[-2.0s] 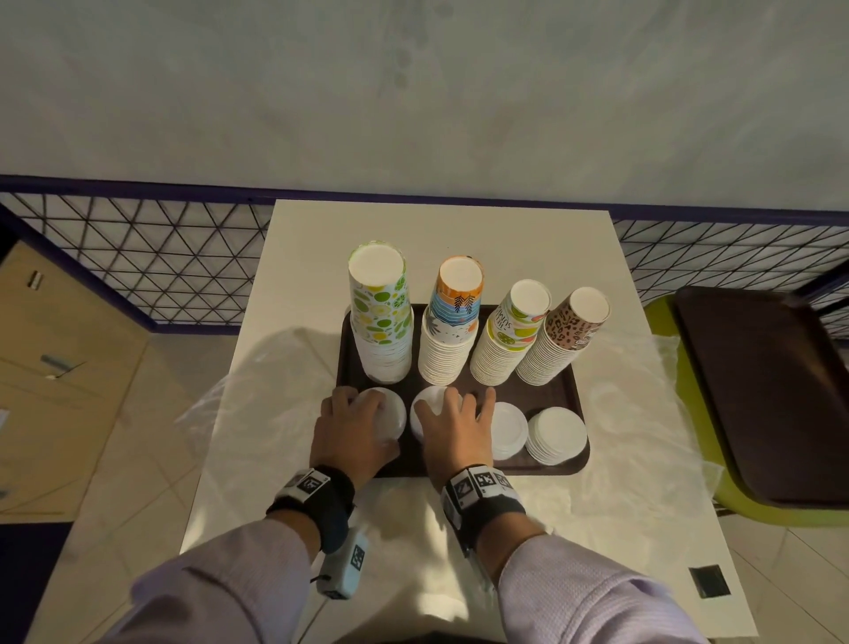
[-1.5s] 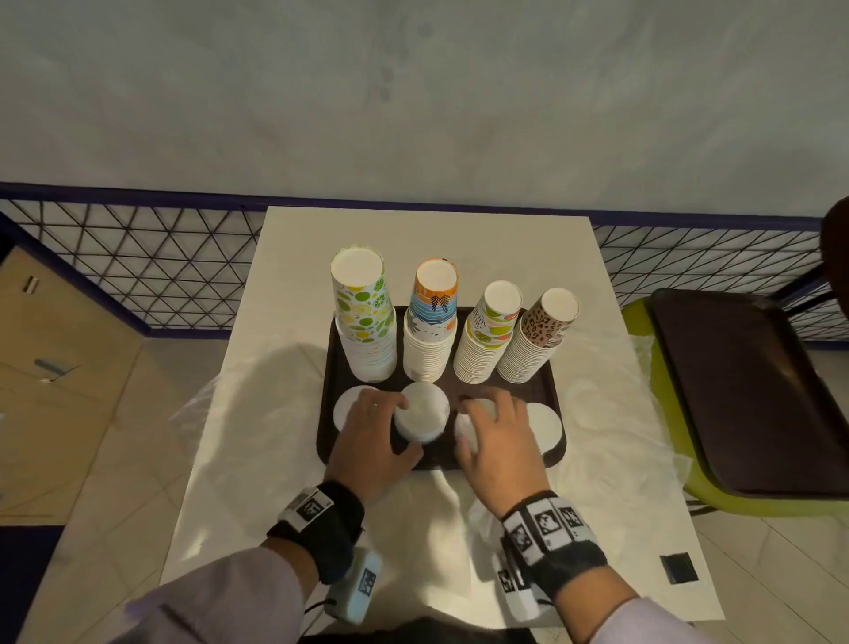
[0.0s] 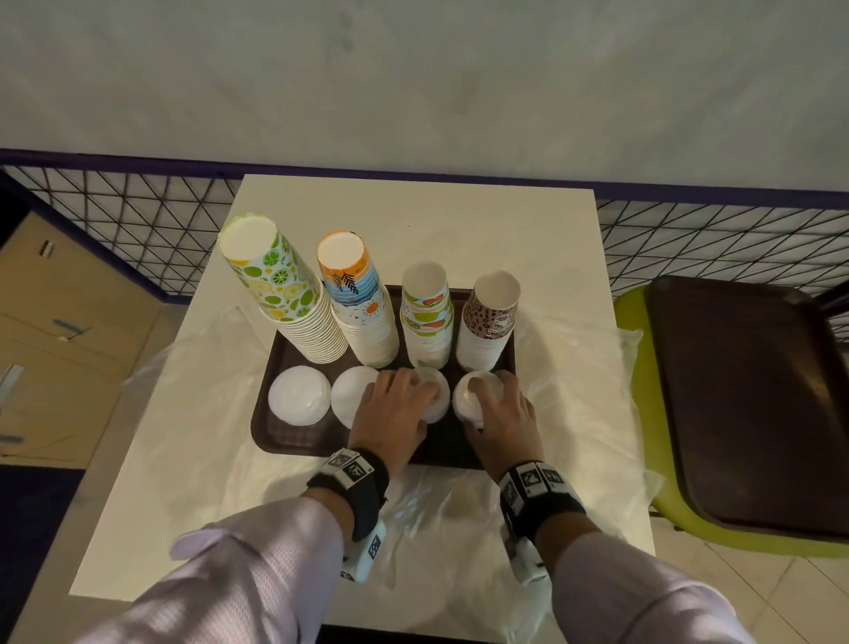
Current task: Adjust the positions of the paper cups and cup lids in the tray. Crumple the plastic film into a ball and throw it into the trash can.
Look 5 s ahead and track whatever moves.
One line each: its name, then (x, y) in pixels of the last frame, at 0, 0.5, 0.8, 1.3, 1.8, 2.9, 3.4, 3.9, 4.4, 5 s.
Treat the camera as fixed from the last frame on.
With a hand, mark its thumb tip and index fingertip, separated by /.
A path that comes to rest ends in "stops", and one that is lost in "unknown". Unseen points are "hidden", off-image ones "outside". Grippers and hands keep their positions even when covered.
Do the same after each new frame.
translucent plastic film: (570, 425) (570, 425) (570, 425) (570, 425) (570, 425) (545, 506) (553, 504) (566, 529) (521, 472) (372, 455)
left hand: (422, 425)/(432, 391) (428, 427)/(432, 393) (432, 435)/(433, 396) (483, 471)/(488, 450) (494, 481)/(497, 459) (490, 453)/(477, 453) (475, 468)/(474, 459) (526, 520)/(524, 503) (516, 484)/(507, 425) (372, 500)/(360, 420)
right hand: (467, 427)/(471, 387) (464, 431)/(472, 390) (456, 431)/(472, 389) (553, 453)/(567, 418) (545, 486)/(561, 466) (534, 495)/(549, 462) (562, 508)/(561, 502) (621, 509)/(619, 518) (554, 479)/(561, 457) (383, 443)/(386, 428)

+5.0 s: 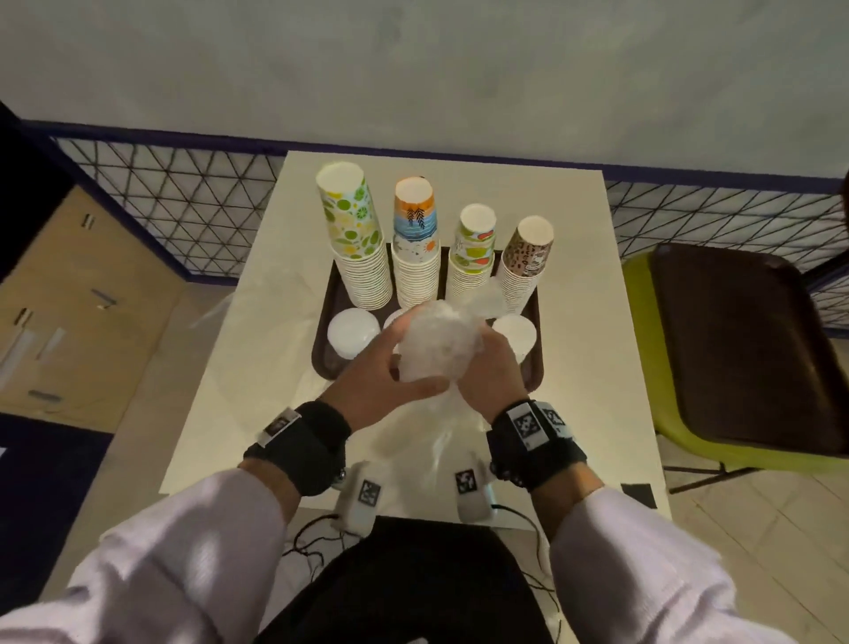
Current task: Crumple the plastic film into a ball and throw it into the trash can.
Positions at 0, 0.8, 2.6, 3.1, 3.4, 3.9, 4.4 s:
translucent plastic film: (438, 356) (391, 453) (371, 389) (348, 374) (336, 363) (375, 363) (385, 371)
clear plastic film piece: (263, 332) (263, 332) (263, 332) (263, 332) (263, 332) (263, 332) (263, 366)
left hand: (446, 380)/(438, 315) (375, 461)/(361, 449) (362, 408)/(340, 364) unknown
right hand: (445, 348)/(446, 338) (445, 447)/(432, 433) (392, 407)/(396, 408) (364, 385)/(375, 354) (344, 358)/(346, 321) (380, 358)/(368, 328) (378, 362)/(369, 337)

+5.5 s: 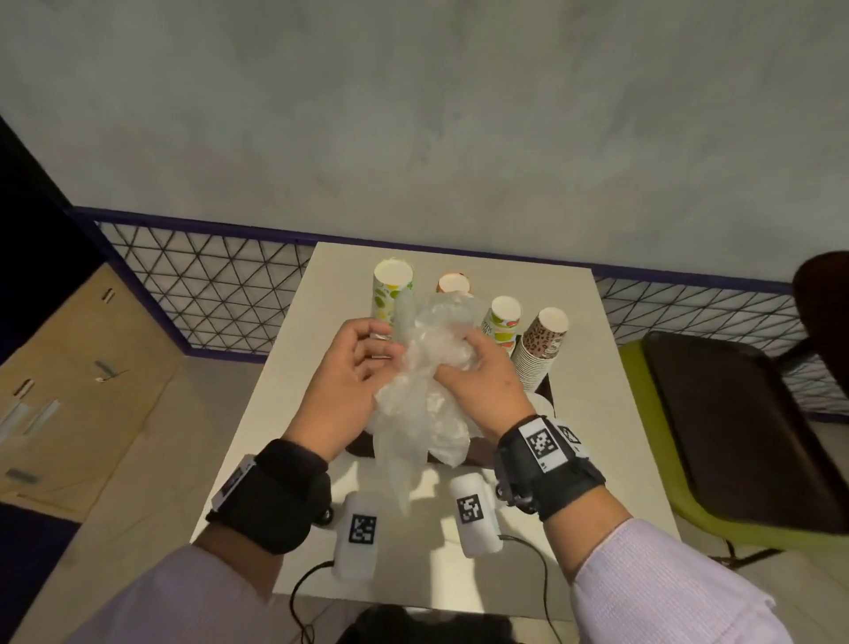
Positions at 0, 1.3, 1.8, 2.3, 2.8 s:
translucent plastic film: (424, 378) (705, 436) (721, 443) (798, 521) outside
left hand: (401, 367)/(398, 338) (726, 461)/(716, 429) (752, 485)/(725, 443) (794, 504)/(764, 498) outside
right hand: (432, 369)/(438, 335) (690, 455)/(709, 441) (687, 444)/(683, 447) (809, 541)/(782, 495) outside

